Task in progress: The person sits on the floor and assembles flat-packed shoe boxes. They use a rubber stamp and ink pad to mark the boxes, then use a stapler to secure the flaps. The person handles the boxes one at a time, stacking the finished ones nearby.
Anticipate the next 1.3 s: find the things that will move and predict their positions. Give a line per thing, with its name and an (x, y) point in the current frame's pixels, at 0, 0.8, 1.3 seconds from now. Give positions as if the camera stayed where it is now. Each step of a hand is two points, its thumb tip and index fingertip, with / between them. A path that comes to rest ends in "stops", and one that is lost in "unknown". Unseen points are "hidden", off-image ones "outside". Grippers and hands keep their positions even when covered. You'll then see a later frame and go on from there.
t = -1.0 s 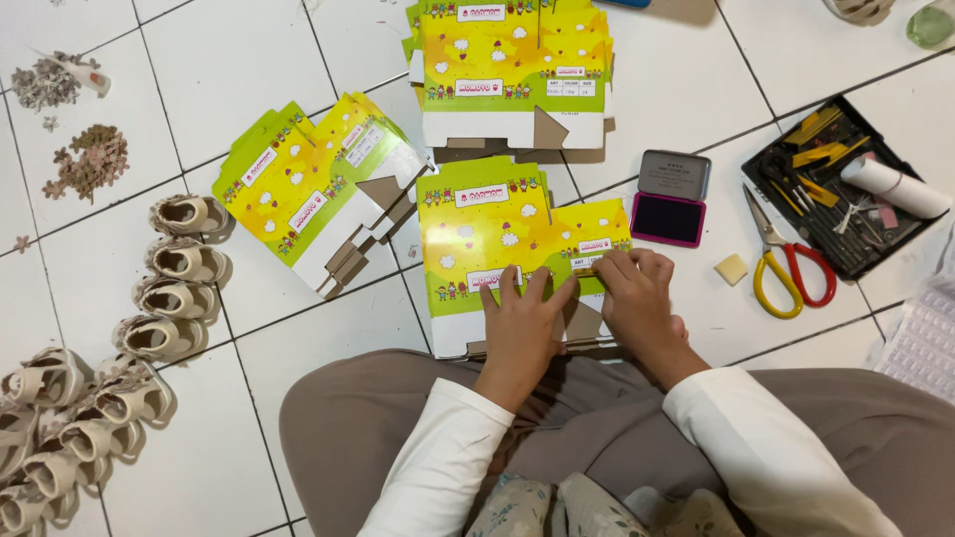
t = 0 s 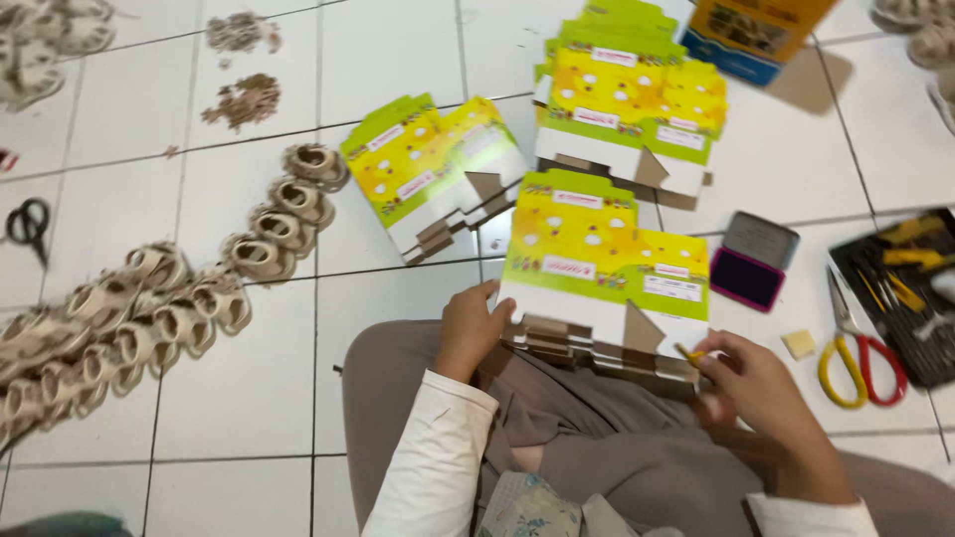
small yellow rubber stamp: (688, 355) (759, 272) (731, 264)
left hand: (510, 296)/(503, 285) (454, 221)/(428, 194) (616, 355)/(621, 310)
right hand: (707, 359)/(700, 350) (765, 266)/(766, 263) (739, 268)/(738, 259)

